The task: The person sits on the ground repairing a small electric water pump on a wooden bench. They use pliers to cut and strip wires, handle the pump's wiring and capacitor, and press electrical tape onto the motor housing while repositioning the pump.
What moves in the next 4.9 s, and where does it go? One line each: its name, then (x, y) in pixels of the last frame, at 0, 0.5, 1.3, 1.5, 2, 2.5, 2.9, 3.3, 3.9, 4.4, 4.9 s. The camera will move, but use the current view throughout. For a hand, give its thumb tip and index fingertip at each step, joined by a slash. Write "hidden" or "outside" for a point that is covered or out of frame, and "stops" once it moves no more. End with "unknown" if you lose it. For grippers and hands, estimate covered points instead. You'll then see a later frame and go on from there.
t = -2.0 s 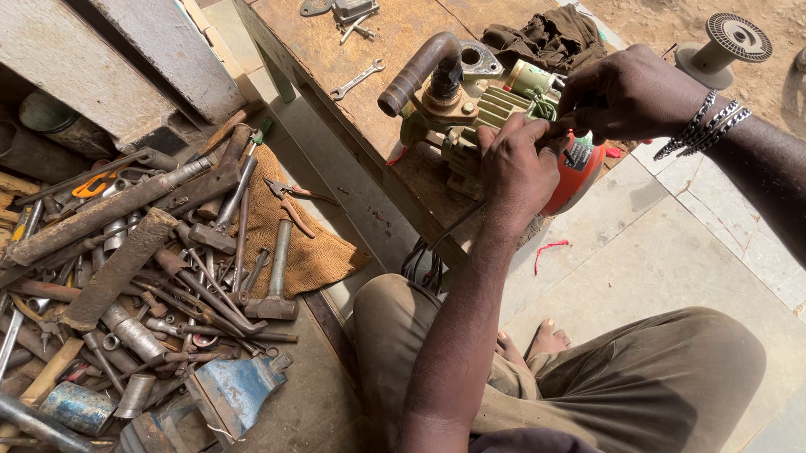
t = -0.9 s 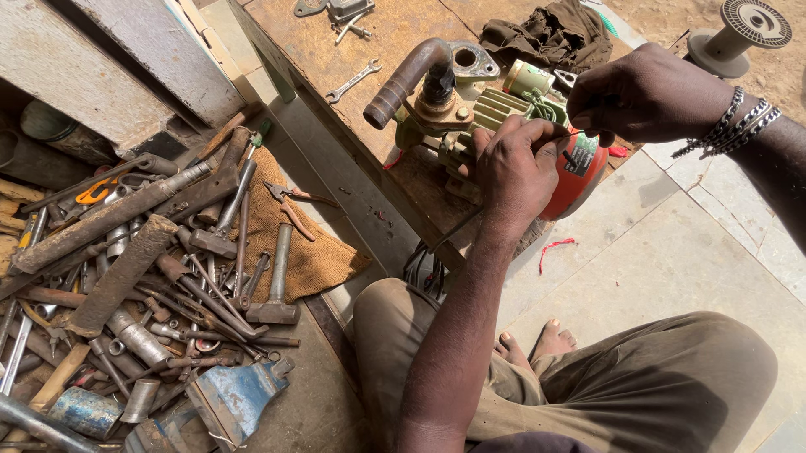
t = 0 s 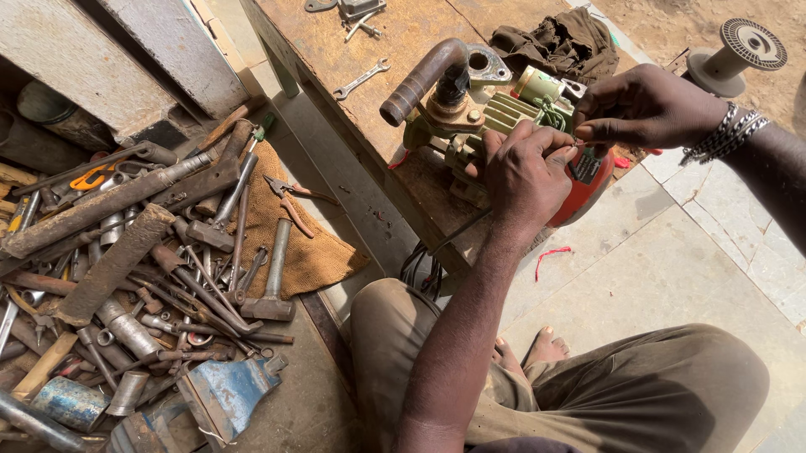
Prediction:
black power cable with stripped wire ends: (573, 145) (567, 143) (576, 148) (577, 142) (575, 149) (572, 148) (568, 152) (561, 150) (564, 146) (553, 151) (547, 147)
left hand: (572, 149)/(566, 149) (559, 158)/(560, 153) (562, 157)/(560, 158) (564, 154)/(560, 156) (566, 155)/(565, 158) (554, 156)/(555, 159) (560, 157)/(554, 163) (554, 157)/(552, 161) (558, 156)/(552, 158) (549, 153)/(545, 154) (538, 156)/(533, 155)
right hand: (590, 136)/(578, 131) (616, 141)/(586, 138) (600, 134)/(599, 118) (627, 159)/(602, 132) (595, 167)/(588, 147) (627, 146)/(601, 130) (600, 160)/(577, 145) (576, 140)/(572, 158) (593, 159)/(577, 136) (562, 146)/(557, 158) (587, 140)/(557, 137)

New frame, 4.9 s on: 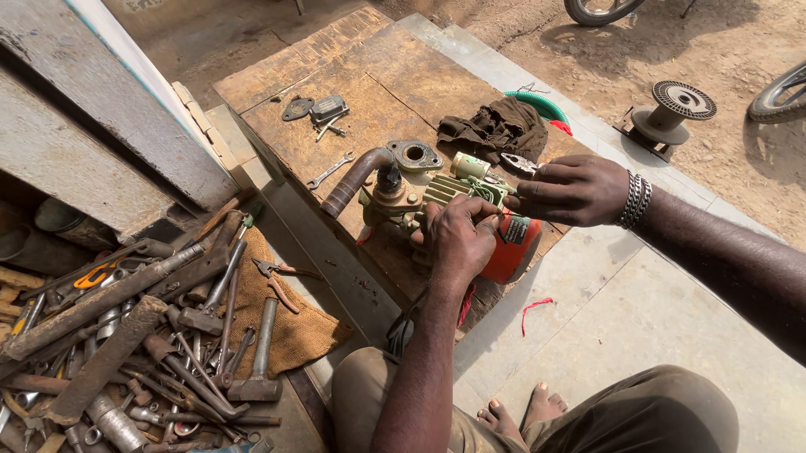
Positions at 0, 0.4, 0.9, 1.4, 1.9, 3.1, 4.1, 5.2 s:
red-handled pliers: (529, 167) (529, 167) (529, 167) (529, 167) (529, 167) (604, 189) (584, 189) (612, 200)
black power cable with stripped wire ends: (504, 211) (505, 213) (509, 208) (510, 210) (488, 215) (502, 206) (510, 205) (511, 208)
left hand: (498, 219)/(494, 219) (500, 220)/(497, 222) (505, 215)/(501, 219) (505, 215)/(504, 219) (481, 221)/(478, 219) (500, 212)/(496, 210) stops
right hand: (538, 202)/(509, 202) (524, 224)/(513, 209) (529, 204)/(534, 210) (532, 220)/(518, 201) (550, 153)/(555, 151) (611, 209)/(623, 164) (627, 178)/(606, 165) (656, 222)/(635, 198)

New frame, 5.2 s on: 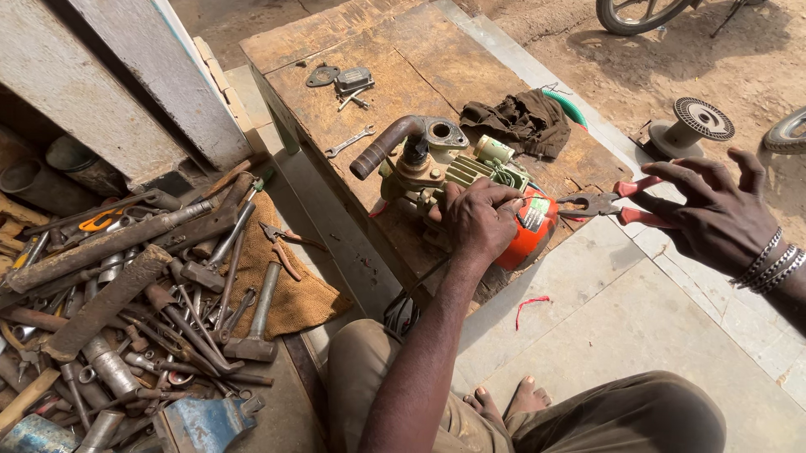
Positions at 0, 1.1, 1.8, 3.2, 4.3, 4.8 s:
red-handled pliers: (623, 203) (602, 188) (629, 200) (599, 193) stops
right hand: (662, 230)/(645, 205) (642, 188)/(629, 178) (651, 238)/(629, 211) (639, 209)/(631, 176) (621, 187)/(617, 170) (637, 187)/(611, 182)

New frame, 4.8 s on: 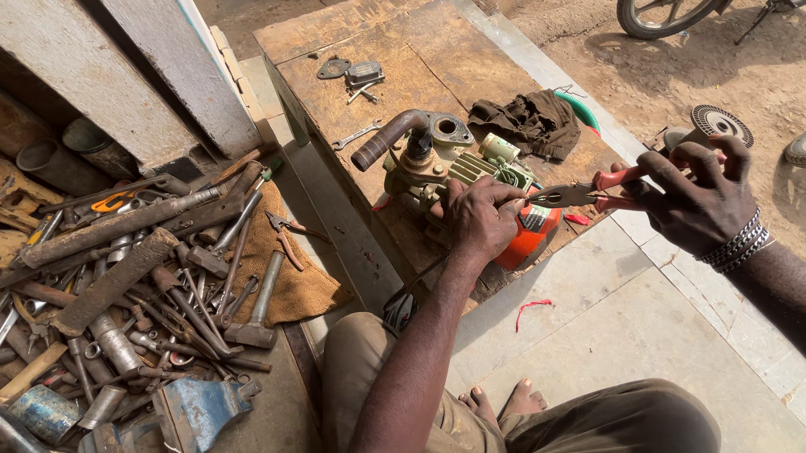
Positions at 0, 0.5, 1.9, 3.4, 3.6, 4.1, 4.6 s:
red-handled pliers: (602, 191) (614, 215) (561, 221) (568, 213) (573, 209) (665, 208) (674, 210)
black power cable with stripped wire ends: (528, 198) (534, 199) (530, 185) (537, 184) (537, 181) (526, 192) (505, 196)
left hand: (519, 201)/(522, 202) (522, 202)/(529, 203) (530, 190)/(525, 191) (537, 189)/(532, 183) (537, 187)/(532, 183) (529, 205)/(525, 190) (507, 201)/(503, 196)
right hand: (644, 192)/(618, 186) (637, 226)/(648, 239) (565, 254)/(553, 229) (558, 245)/(569, 251) (560, 240)/(579, 224) (626, 246)/(640, 242) (627, 253)/(633, 222)

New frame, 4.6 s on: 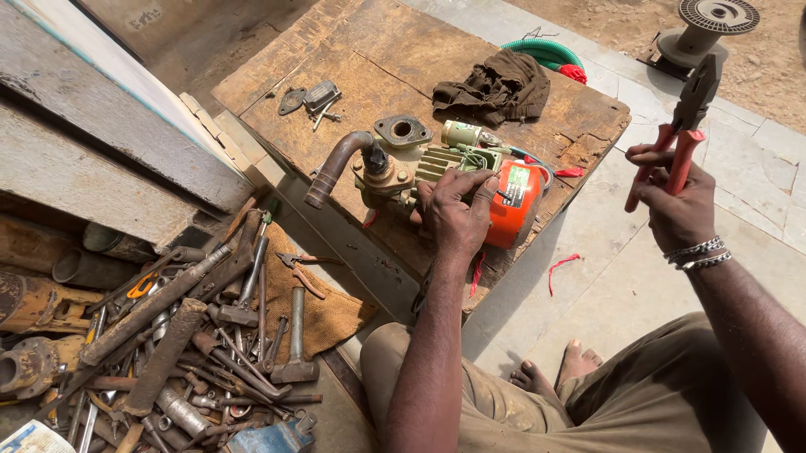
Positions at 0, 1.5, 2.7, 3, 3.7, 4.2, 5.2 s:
red-handled pliers: (679, 132) (585, 144) (581, 141) (586, 147) (601, 144) (554, 147) (566, 148)
black power cable with stripped wire ends: (495, 175) (512, 173) (510, 175) (514, 176) (512, 177) (491, 179) (470, 163)
left hand: (498, 180)/(494, 175) (509, 181)/(510, 180) (508, 178)/(506, 180) (510, 182)/(511, 180) (511, 185)/(510, 178) (499, 191)/(490, 177) (472, 176)/(461, 160)
right hand: (643, 191)/(639, 158) (602, 152)/(606, 114) (611, 149)/(602, 132) (622, 160)/(605, 127) (633, 168)/(616, 165) (561, 150)/(565, 138) (478, 166)/(474, 155)

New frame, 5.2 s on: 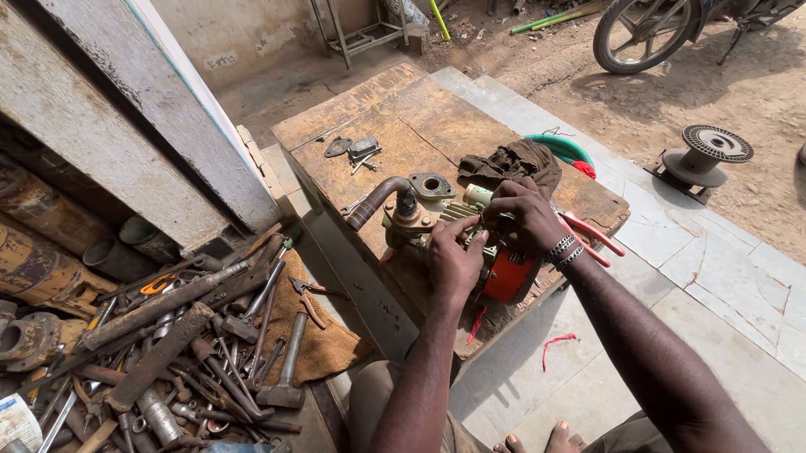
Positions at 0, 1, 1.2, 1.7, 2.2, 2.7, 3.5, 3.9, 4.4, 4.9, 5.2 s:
black electrical tape roll: hidden hidden hidden hidden hidden (553, 224) (542, 250) (544, 253) (553, 234) (544, 234) (526, 211)
black power cable with stripped wire ends: (484, 224) (497, 243) (494, 244) (493, 243) (487, 240) (488, 243) hidden hidden hidden (488, 237) (496, 242)
left hand: (484, 235)/(476, 220) (493, 229)/(491, 228) (489, 234)/(486, 233) (490, 230)/(488, 230) (476, 236)/(470, 219) (482, 226)/(476, 205) (533, 252)/(526, 230) (528, 234)/(527, 233) (505, 213)/(486, 219) (494, 246)/(478, 234) (488, 232)/(476, 228)
right hand: (491, 228)/(488, 218) (497, 262)/(501, 253) (499, 262)/(502, 249) (489, 271)/(494, 256) (529, 260)/(528, 240) (547, 246)/(546, 237) (537, 273)/(550, 264) (544, 274)/(550, 265) (556, 255)/(544, 247) (549, 251)/(540, 246) (526, 228)/(530, 222)

